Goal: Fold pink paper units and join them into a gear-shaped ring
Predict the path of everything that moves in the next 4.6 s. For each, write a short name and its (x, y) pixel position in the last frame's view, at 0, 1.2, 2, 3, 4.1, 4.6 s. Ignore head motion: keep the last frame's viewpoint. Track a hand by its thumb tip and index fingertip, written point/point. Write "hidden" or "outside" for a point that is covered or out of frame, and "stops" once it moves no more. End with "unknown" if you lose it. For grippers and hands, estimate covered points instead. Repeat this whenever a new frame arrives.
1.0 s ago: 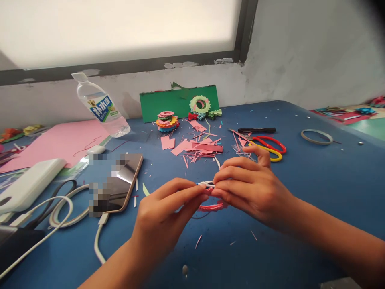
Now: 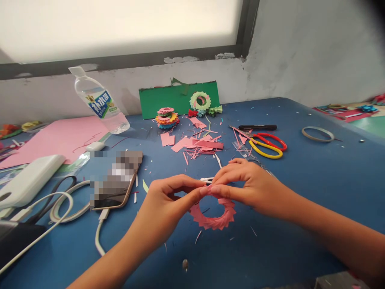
pink gear-shaped paper ring: (212, 210) (210, 191) (213, 185) (214, 195) (207, 205) (206, 202)
left hand: (211, 190)/(210, 192) (205, 189)/(206, 179) (201, 197)/(213, 193) (209, 222)/(219, 227) (206, 226)/(202, 233) (206, 223)/(202, 231)
right hand: (211, 190)/(217, 205) (212, 181)/(210, 178) (213, 193)/(210, 182) (231, 220)/(224, 217) (218, 228)/(214, 230) (215, 227)/(215, 233)

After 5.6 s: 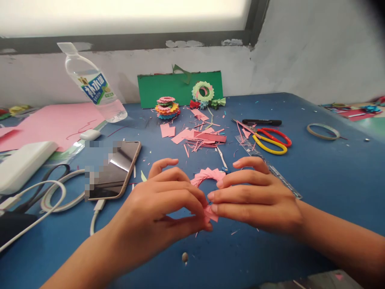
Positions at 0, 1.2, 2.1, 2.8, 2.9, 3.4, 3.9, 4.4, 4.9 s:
pink gear-shaped paper ring: (209, 191) (206, 192) (202, 197) (207, 200) (208, 200) (209, 196) (210, 199) (209, 197) (210, 203)
left hand: (211, 215)/(206, 220) (205, 181)/(207, 178) (203, 185)/(208, 179) (209, 185)/(209, 180) (208, 185)/(209, 181) (210, 184)/(209, 183) (210, 186)/(211, 186) (210, 185)/(210, 186) (211, 189)/(212, 191)
right hand: (223, 208)/(216, 211) (210, 177)/(208, 182) (209, 181)/(211, 193) (212, 177)/(209, 184) (211, 179)/(208, 186) (213, 176)/(211, 185) (211, 178)/(211, 187) (212, 177)/(211, 187) (210, 181)/(210, 191)

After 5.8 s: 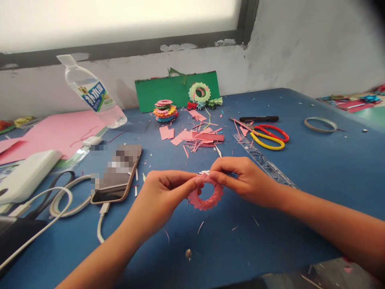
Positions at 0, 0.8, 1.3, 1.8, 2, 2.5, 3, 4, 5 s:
pink gear-shaped paper ring: (205, 192) (207, 197) (206, 195) (204, 195) (207, 199) (216, 205) (202, 189) (213, 166) (206, 178)
left hand: (206, 180)/(207, 182) (207, 184)/(209, 192) (206, 182)/(210, 184) (206, 180)/(210, 183) (209, 185)/(212, 191) (214, 191)/(215, 202) (213, 191)/(206, 186) (213, 186)/(215, 180) (205, 172)/(208, 171)
right hand: (211, 176)/(212, 184) (209, 181)/(211, 189) (211, 180)/(212, 189) (211, 179)/(215, 191) (210, 182)/(218, 195) (208, 183)/(218, 197) (208, 174)/(203, 169) (213, 152)/(210, 150) (209, 170)/(206, 168)

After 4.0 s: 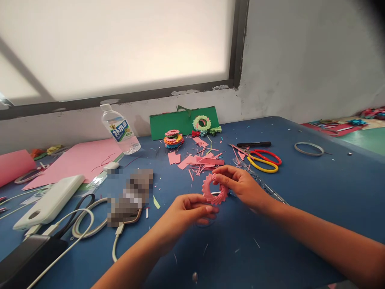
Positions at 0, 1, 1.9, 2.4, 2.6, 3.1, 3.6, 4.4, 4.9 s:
pink gear-shaped paper ring: (215, 189) (209, 199) (212, 191) (210, 191) (211, 200) (209, 188) (210, 191) stops
left hand: (215, 206)/(217, 201) (208, 194)/(211, 193) (213, 201)/(210, 196) (208, 197)/(203, 183) (209, 199)/(199, 177) (207, 198)/(201, 182) (205, 199)/(195, 178) (206, 205)/(187, 173) (202, 200)/(199, 187)
right hand: (214, 177)/(211, 175) (211, 192)/(209, 190) (212, 194)/(210, 176) (213, 195)/(210, 177) (214, 189)/(212, 184) (213, 200)/(211, 167) (216, 200)/(212, 178) (219, 199)/(215, 175) (216, 211)/(215, 165)

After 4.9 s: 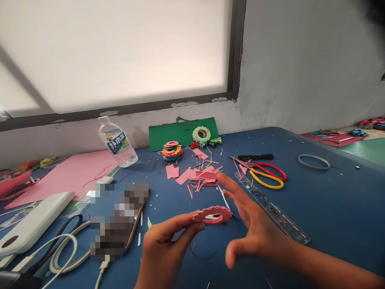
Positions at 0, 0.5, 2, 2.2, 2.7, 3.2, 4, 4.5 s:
pink gear-shaped paper ring: (212, 215) (211, 219) (211, 223) (195, 234) (205, 210) (203, 223) (211, 223) (211, 239)
left hand: (202, 227)/(198, 210) (210, 239)/(185, 191) (209, 239)/(196, 205) (206, 234)/(210, 224) (204, 224)/(206, 209) (209, 231)/(206, 209) (204, 233)/(198, 210) (216, 247)/(180, 188)
right hand: (219, 243)/(216, 184) (222, 225)/(217, 203) (222, 232)/(215, 200) (220, 225)/(214, 218) (211, 229)/(210, 230) (217, 239)/(212, 200) (221, 267)/(215, 185) (218, 226)/(213, 214)

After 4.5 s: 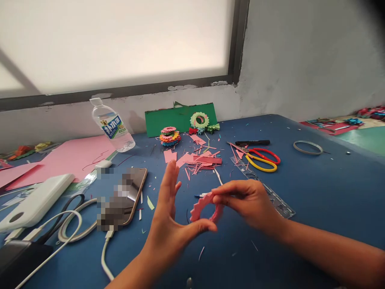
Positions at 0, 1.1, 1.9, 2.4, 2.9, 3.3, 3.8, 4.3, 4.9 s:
pink gear-shaped paper ring: (206, 211) hidden hidden (216, 179) (218, 184) (213, 185) (213, 195) (213, 209) (208, 218)
pink gear-shaped paper ring: (168, 129) (168, 129) (166, 131) (180, 143) (196, 176) (197, 177) (205, 186) (207, 197) (203, 211)
left hand: (211, 217)/(178, 166) (180, 147)/(179, 143) (169, 125)/(168, 124) (179, 138)/(179, 139) (209, 181)/(206, 168) (204, 179)/(206, 172) (211, 185)/(223, 192) (215, 184)/(230, 191) (208, 184)/(226, 208)
right hand: (213, 200)/(209, 191) (208, 255)/(189, 245) unknown

